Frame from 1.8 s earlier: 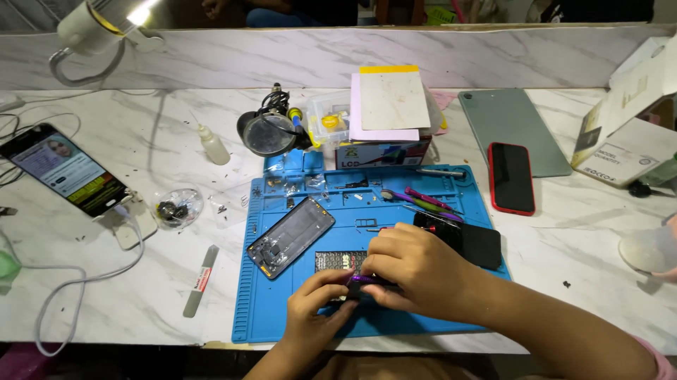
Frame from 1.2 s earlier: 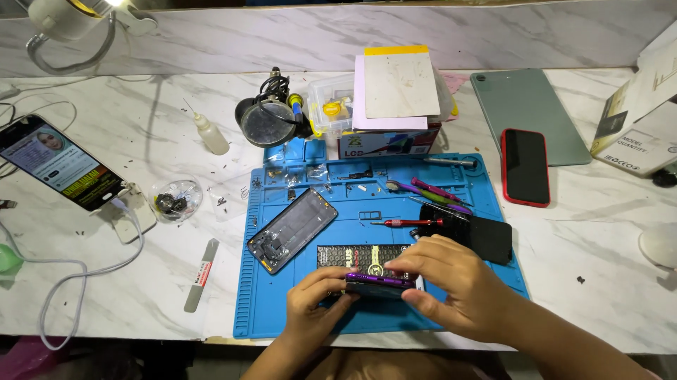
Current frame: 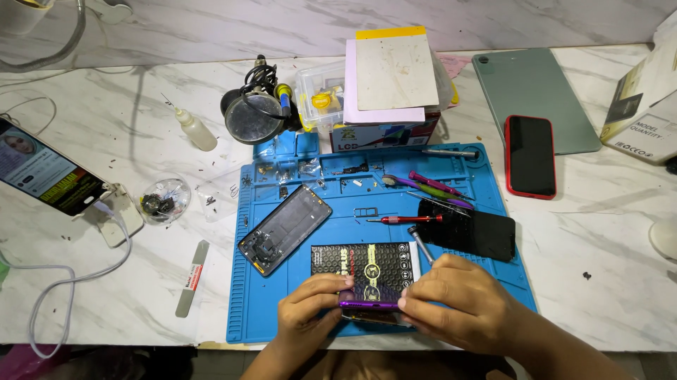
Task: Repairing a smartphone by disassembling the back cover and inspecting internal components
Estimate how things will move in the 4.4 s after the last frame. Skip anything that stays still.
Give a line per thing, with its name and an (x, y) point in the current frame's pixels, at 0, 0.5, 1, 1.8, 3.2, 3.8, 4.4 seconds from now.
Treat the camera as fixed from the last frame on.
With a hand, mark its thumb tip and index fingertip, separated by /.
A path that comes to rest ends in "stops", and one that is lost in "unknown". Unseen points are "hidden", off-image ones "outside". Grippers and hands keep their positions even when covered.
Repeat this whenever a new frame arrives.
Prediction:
blue-purple smartphone: (372, 299) (373, 306) (375, 306) (367, 304) (333, 282) (333, 267) (332, 274)
left hand: (347, 303)/(347, 301) (347, 307)/(344, 307) (349, 306)/(345, 309) (352, 307)/(349, 298) (330, 290)/(325, 273) (316, 288)/(311, 281) (318, 294)/(313, 285)
right hand: (405, 319)/(404, 305) (400, 329)/(431, 317) (403, 325)/(434, 312) (401, 296)/(423, 302) (379, 291)/(394, 285) (387, 305)/(398, 299) (389, 312)/(414, 313)

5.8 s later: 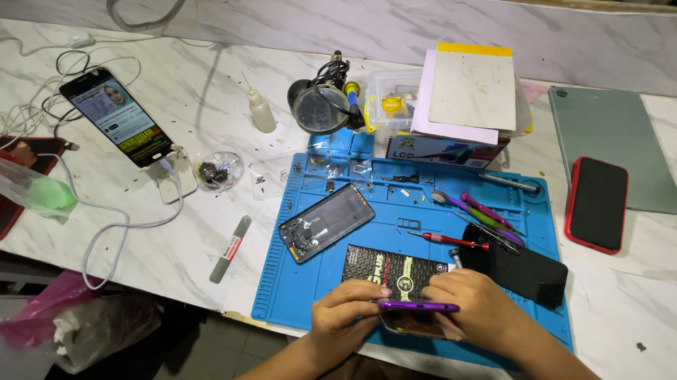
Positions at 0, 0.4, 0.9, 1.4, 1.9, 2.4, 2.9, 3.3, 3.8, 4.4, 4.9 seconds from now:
blue-purple smartphone: (416, 313) (420, 312) (424, 313) (421, 319) (386, 315) (388, 308) (435, 292) (428, 290) (397, 282) (393, 287) (365, 281)
left hand: (382, 314)/(382, 310) (383, 310)/(381, 309) (387, 310)/(382, 308) (385, 314)/(383, 313) (382, 316)/(377, 315) (384, 314)/(378, 310) (387, 294)/(397, 303) (392, 289)/(394, 293) (354, 288)/(357, 258) (346, 283)/(350, 278) (345, 284)/(348, 281)
right hand: (425, 308)/(429, 303) (428, 304)/(428, 301) (436, 307)/(427, 296) (467, 318)/(459, 290) (387, 327)/(387, 306) (392, 311)/(390, 294) (460, 300)/(463, 287) (461, 301)/(463, 290) (460, 303)/(464, 289) (448, 312)/(445, 291) (371, 287)/(373, 276)

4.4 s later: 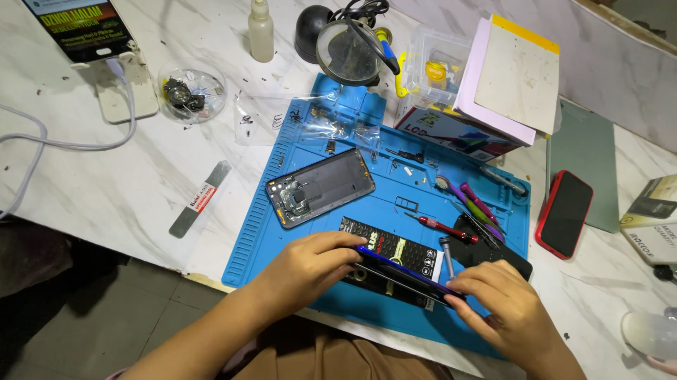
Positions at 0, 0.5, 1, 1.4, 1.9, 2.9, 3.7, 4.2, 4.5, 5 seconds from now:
blue-purple smartphone: (400, 274) (377, 266) (374, 264) (383, 267) (393, 272) (416, 281) (418, 283) (420, 283) (415, 279) (389, 274)
left hand: (350, 264)/(356, 259) (350, 265)/(355, 263) (350, 264)/(355, 260) (353, 265)/(356, 259) (355, 265)/(358, 259) (398, 265)/(383, 275) (400, 274)/(390, 276) (406, 270)/(390, 278) (403, 277)/(402, 266) (319, 178)/(333, 162)
right hand: (449, 305)/(449, 284) (385, 275)/(389, 263) (383, 267)/(391, 266) (389, 287)/(399, 260) (406, 293)/(409, 283) (405, 291)/(408, 286) (404, 289)/(408, 285) (404, 288)/(409, 287) (407, 290)/(413, 286) (410, 294)/(411, 287)

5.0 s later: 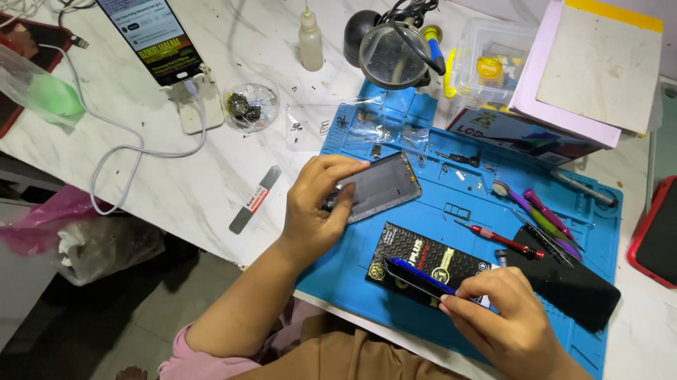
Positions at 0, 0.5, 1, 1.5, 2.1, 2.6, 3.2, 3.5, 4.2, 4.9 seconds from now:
blue-purple smartphone: (425, 283) (426, 283) (422, 280) (423, 269) (422, 283) (439, 288) (438, 285) (435, 283) (439, 279) (439, 275)
left hand: (351, 182)/(364, 166) (382, 216)/(401, 204) (399, 273)/(405, 262) (403, 270)/(408, 263) (405, 266)/(401, 263) (426, 279)/(426, 272) (424, 283)/(419, 271) (412, 276)/(422, 257) (420, 267)/(415, 260) (422, 267)/(422, 253)
right hand: (448, 307)/(449, 300) (447, 305)/(450, 300) (454, 302)/(449, 294) (407, 274)/(411, 268) (447, 306)/(447, 298) (445, 303)/(452, 301) (445, 300)/(450, 296) (446, 300)/(451, 294) (451, 302)/(459, 278) (456, 294)/(457, 278)

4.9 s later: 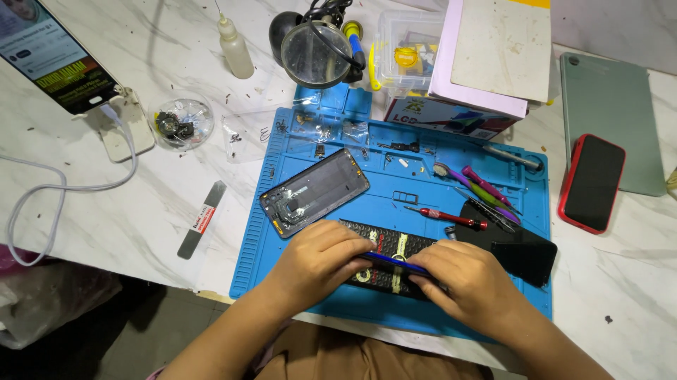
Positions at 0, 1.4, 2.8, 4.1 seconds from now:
blue-purple smartphone: (392, 264) (449, 208) (452, 208) (414, 207)
left hand: (373, 260)/(371, 247) (301, 112)/(302, 94) (281, 98)/(289, 81) (413, 218)/(388, 164)
right hand: (412, 278)/(410, 263) (466, 215)/(467, 202) (469, 217)/(469, 201) (432, 225)/(435, 217)

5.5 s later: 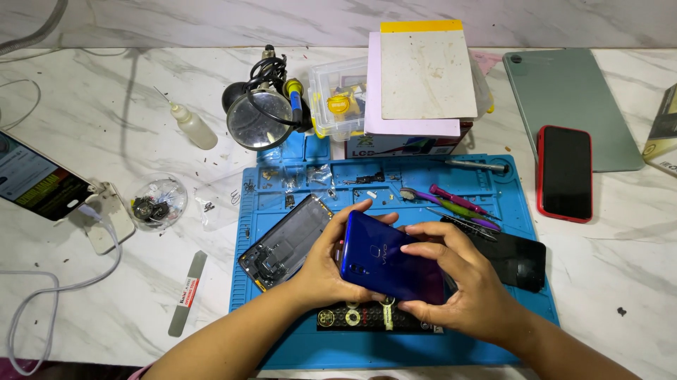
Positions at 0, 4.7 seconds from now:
blue-purple smartphone: (392, 260) (435, 237)
left hand: (379, 301)/(370, 206) (381, 307)/(396, 232)

